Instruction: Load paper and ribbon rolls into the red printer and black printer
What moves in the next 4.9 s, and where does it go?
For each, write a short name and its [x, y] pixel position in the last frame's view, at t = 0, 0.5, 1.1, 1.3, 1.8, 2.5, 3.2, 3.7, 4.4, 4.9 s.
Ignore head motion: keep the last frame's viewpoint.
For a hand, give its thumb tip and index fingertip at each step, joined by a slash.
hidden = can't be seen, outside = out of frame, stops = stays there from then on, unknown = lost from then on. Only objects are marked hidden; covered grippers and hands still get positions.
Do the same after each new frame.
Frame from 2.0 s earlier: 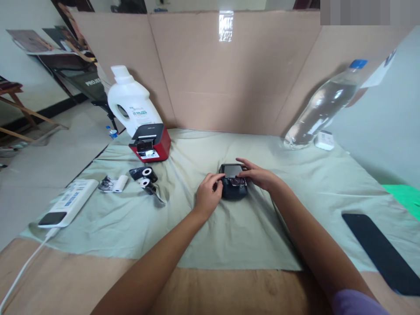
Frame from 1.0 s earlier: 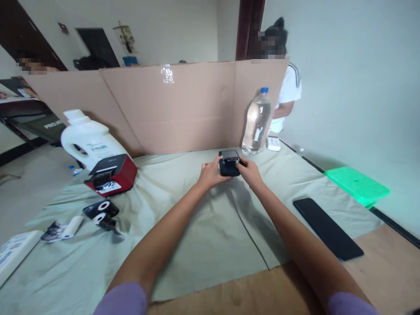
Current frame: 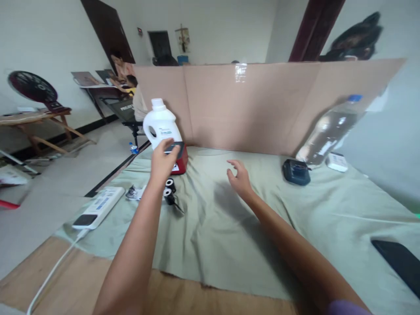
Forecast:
red printer with black lid: [178, 158] [174, 156] [243, 178] [245, 186] [242, 188] [243, 188] [243, 189] [243, 186] [243, 189] [243, 185]
black roll with long tail: hidden hidden hidden hidden hidden hidden hidden [244, 192] [239, 171] [172, 165]
left hand: [178, 147]/[174, 141] [160, 158]/[162, 156] [236, 187]/[232, 173] [237, 198]/[233, 182] [233, 200]/[228, 188] [235, 203]/[227, 194] [231, 200]/[228, 189] [232, 200]/[228, 189] [234, 202]/[231, 187] unknown
right hand: [229, 170]/[225, 161] [169, 168]/[180, 150] [241, 196]/[260, 169] [243, 209]/[263, 179] [242, 210]/[264, 180] [243, 211]/[259, 181] [264, 194]/[259, 177] [259, 167]/[254, 168] [241, 173]/[238, 168] [177, 166]/[179, 161]

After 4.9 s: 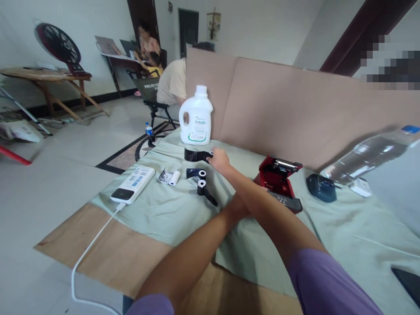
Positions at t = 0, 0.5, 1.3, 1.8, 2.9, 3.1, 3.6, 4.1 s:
black roll with white core: [202, 187] [202, 186] [277, 186] [272, 190] hidden hidden hidden hidden
right hand: [209, 159]/[211, 154] [198, 187]/[198, 184] [286, 186]/[278, 180] [279, 188]/[270, 183] [293, 192]/[289, 176] [293, 193]/[286, 177] [292, 192]/[284, 179] [296, 192]/[285, 179]

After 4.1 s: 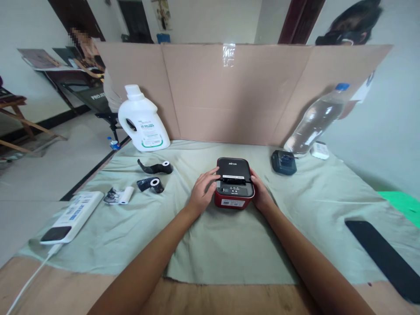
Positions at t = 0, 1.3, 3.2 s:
red printer with black lid: [234, 183] [234, 183] [181, 154]
black roll with long tail: [163, 167] [167, 167] [136, 201]
left hand: [215, 183]/[221, 178] [169, 170]/[171, 165] [164, 160]/[172, 160]
right hand: [249, 176]/[242, 164] [250, 176]/[244, 167] [176, 172]/[184, 143]

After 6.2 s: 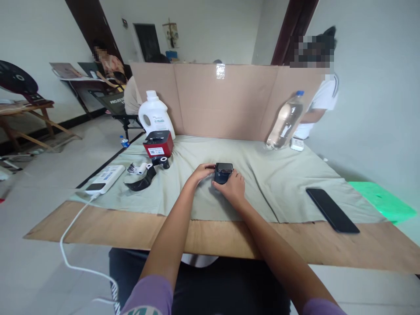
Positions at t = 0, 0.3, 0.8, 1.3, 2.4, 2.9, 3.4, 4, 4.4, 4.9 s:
black roll with white core: [165, 163] [165, 163] [165, 163] [165, 163] [165, 163] [162, 162] [170, 153] [212, 164] [220, 163] [221, 170]
small black roll with patterned tail: hidden hidden hidden [225, 167] [184, 162] [182, 168] stops
left hand: [215, 172]/[218, 167] [214, 171]/[217, 167] [213, 170]/[218, 167] [216, 163]/[217, 159] [186, 162]/[183, 156] [169, 165]/[162, 162] [174, 153]/[174, 153] [213, 161]/[211, 160] [224, 170]/[212, 156] [229, 177]/[217, 166]
right hand: [215, 183]/[233, 172] [215, 183]/[232, 172] [215, 183]/[232, 172] [215, 183]/[232, 173] [215, 183]/[232, 172] [215, 183]/[232, 172] [215, 185]/[233, 171] [220, 158]/[215, 156] [225, 159]/[221, 157] [227, 164]/[222, 162]

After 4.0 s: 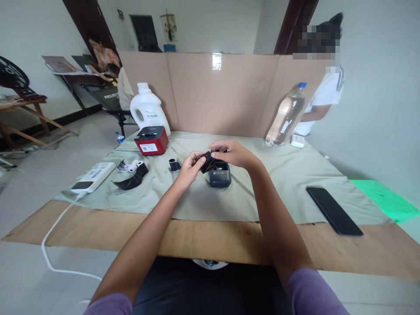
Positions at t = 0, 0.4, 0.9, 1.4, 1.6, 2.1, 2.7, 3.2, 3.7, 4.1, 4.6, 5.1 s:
small black printer: [220, 176] [220, 176] [220, 176] [221, 174] [221, 174] [220, 172] [220, 173] [219, 173] [220, 174] [220, 174] [219, 176] [244, 147]
black roll with white core: [207, 161] [221, 162] [220, 169] [219, 171] [219, 172] [219, 171] hidden hidden hidden hidden hidden hidden
left hand: [206, 157]/[205, 156] [218, 167]/[206, 151] [224, 175]/[212, 163] [223, 175]/[215, 164] [222, 175]/[217, 165] [221, 177]/[225, 172] [218, 186]/[225, 186] [218, 187]/[225, 186] [209, 175]/[217, 175] [206, 175]/[214, 165] [213, 188]/[216, 166] [243, 159]/[240, 141]
right hand: [213, 154]/[208, 152] [220, 155]/[216, 153] [223, 161]/[218, 159] [224, 166]/[219, 162] [223, 166]/[219, 163] [225, 153]/[225, 145] [227, 168]/[223, 164] [225, 165]/[224, 159] [224, 167]/[223, 160] [224, 167]/[223, 160] [221, 169]/[225, 161] [252, 137]/[246, 143]

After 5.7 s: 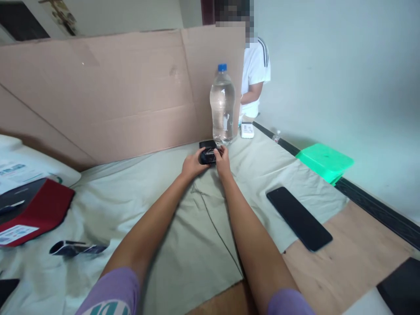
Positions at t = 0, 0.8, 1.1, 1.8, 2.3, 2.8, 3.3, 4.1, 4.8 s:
red printer with black lid: [31, 210] [31, 210] [35, 208] [145, 191] [155, 199] stops
left hand: [208, 165]/[203, 147] outside outside [94, 219]/[107, 200] [110, 232]/[116, 209] [108, 233]/[112, 211] [121, 203]/[119, 176] [119, 215]/[119, 183] [120, 216]/[116, 184]
right hand: [214, 149]/[219, 143] [53, 206]/[56, 188] unknown

